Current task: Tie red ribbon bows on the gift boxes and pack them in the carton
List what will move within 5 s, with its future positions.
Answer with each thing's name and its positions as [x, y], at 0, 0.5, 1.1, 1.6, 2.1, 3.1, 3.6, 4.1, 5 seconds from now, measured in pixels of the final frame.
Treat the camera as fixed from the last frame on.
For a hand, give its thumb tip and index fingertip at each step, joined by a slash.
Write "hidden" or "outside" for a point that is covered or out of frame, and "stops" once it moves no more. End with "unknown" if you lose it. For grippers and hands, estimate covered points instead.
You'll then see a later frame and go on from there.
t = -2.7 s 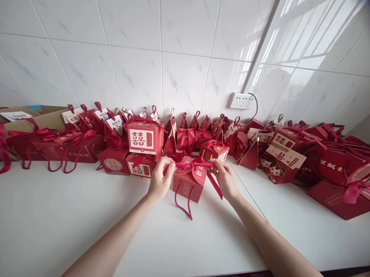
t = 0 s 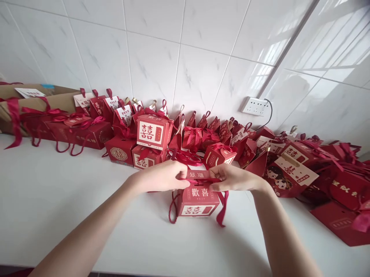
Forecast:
red gift box with rope handle: [198, 195] [197, 197] [195, 201] [195, 203] [193, 193] [192, 202] [189, 206] [187, 206] [194, 215]
red satin ribbon: [199, 182] [198, 185] [197, 188] [197, 191] [199, 178] [197, 192] [196, 193] [197, 195] [196, 203]
left hand: [188, 185]/[177, 183] [190, 184]/[177, 189] [183, 183]/[167, 186] [183, 187]/[166, 189] [179, 160]/[171, 166] [182, 191]/[169, 196] [188, 185]/[187, 184] [186, 182]/[179, 184] [182, 213]/[172, 203]
right hand: [208, 189]/[217, 186] [214, 183]/[224, 190] [216, 190]/[230, 200] [218, 196]/[231, 204] [229, 187]/[239, 199] [216, 208]/[223, 210] [195, 187]/[194, 188] [200, 203]/[208, 196] [217, 207]/[227, 217]

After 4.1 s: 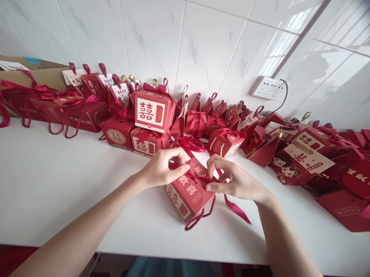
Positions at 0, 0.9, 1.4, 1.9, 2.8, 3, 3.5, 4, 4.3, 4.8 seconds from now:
red gift box with rope handle: [190, 191] [198, 200] [197, 177] [196, 177] [196, 177] [196, 177] [197, 178] [197, 178] stops
red satin ribbon: [201, 180] [200, 188] [198, 166] [197, 166] [196, 166] [196, 166] [196, 167] [196, 167] stops
left hand: [189, 166]/[181, 169] [185, 198]/[173, 188] [188, 169]/[176, 171] [184, 157]/[176, 170] [171, 163]/[169, 170] [179, 154]/[163, 169] [177, 181]/[171, 184] [184, 164]/[174, 167] [189, 169]/[177, 170] [188, 170]/[179, 174]
right hand: [204, 188]/[212, 181] [225, 193]/[233, 203] [213, 169]/[219, 182] [219, 163]/[218, 180] [213, 167]/[220, 180] [213, 167]/[220, 179] [212, 169]/[220, 181] stops

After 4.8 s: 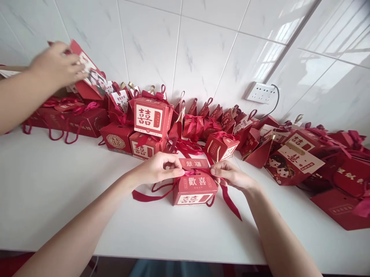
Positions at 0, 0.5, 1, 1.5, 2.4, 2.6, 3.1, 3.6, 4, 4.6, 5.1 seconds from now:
red gift box with rope handle: [194, 182] [193, 184] [193, 186] [192, 190] [171, 228] [165, 232] [170, 232] [178, 228] [178, 227] stops
red satin ribbon: [193, 172] [193, 173] [193, 175] [192, 180] [165, 210] [158, 214] [171, 205] [175, 206] [175, 204] [171, 205] [172, 206]
left hand: [185, 172]/[177, 176] [185, 170]/[165, 176] [183, 177]/[167, 181] [180, 180]/[163, 184] [147, 208]/[151, 214] [140, 224]/[152, 226] [176, 197]/[176, 199] [175, 189]/[173, 193] [174, 190]/[171, 193] [154, 206]/[156, 218] [161, 204]/[175, 211]
right hand: [209, 172]/[219, 183] [210, 176]/[217, 185] [211, 179]/[218, 187] [214, 181]/[216, 190] [177, 196]/[166, 203] [176, 200]/[166, 205] [182, 204]/[168, 207] [187, 203]/[182, 210] [183, 199]/[182, 195] [184, 202]/[175, 200] [179, 199]/[170, 198]

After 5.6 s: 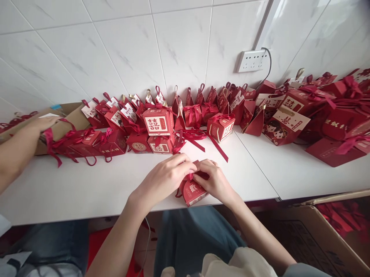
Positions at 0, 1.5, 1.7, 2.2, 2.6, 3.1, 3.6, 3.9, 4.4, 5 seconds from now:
left hand: [186, 169]/[194, 173] [187, 174]/[191, 175] [187, 173]/[192, 177] [190, 173]/[194, 180] [188, 174]/[193, 181] [184, 179]/[185, 186] [183, 181]/[181, 188] [182, 183]/[181, 190] [180, 183]/[180, 193] [182, 179]/[180, 190]
right hand: [193, 174]/[190, 176] [194, 174]/[194, 177] [196, 173]/[195, 175] [199, 175]/[198, 175] [198, 177]/[196, 180] [204, 177]/[201, 181] [205, 179]/[216, 190] [200, 183]/[209, 185] [204, 180]/[210, 184] [200, 176]/[206, 184]

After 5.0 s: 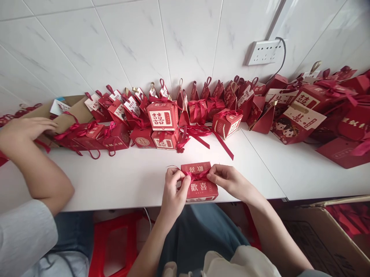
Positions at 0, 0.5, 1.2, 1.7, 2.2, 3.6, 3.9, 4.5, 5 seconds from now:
red satin ribbon: [198, 176] [197, 176] [198, 176] [198, 176] [197, 176] [187, 181] [187, 180] [192, 182] [195, 179]
left hand: [187, 175]/[185, 186] [185, 176]/[185, 186] [185, 175]/[183, 186] [183, 176]/[183, 186] [185, 180]/[183, 182] [185, 189]/[179, 184] [187, 187]/[185, 197] [195, 214]/[197, 232] [177, 181]/[180, 182]
right hand: [206, 173]/[212, 182] [207, 174]/[223, 187] [208, 171]/[216, 181] [210, 170]/[218, 179] [214, 166]/[220, 176] [198, 198]/[198, 164] [198, 197]/[197, 164] [198, 196]/[197, 165] [198, 219]/[203, 230]

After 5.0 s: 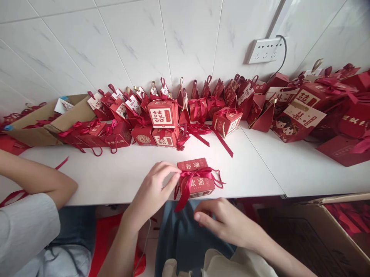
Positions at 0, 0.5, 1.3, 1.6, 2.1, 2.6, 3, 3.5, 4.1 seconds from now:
red satin ribbon: [193, 175] [199, 174] [196, 173] [197, 173] [194, 174] [194, 174] [194, 172] [195, 172] [204, 181]
left hand: [176, 176]/[179, 177] [192, 172]/[195, 173] [196, 171]/[193, 173] [195, 171]/[194, 172] [182, 170]/[179, 179] [179, 170]/[175, 183] [179, 171]/[178, 182] [176, 169]/[174, 181] [203, 188]/[205, 190]
right hand: [196, 213]/[201, 223] [181, 206]/[186, 218] [212, 187]/[223, 202] [220, 210]/[226, 223] [204, 163]/[217, 180] [204, 167]/[212, 176] [207, 165]/[213, 173] [215, 186]/[209, 161] [203, 191]/[220, 154]

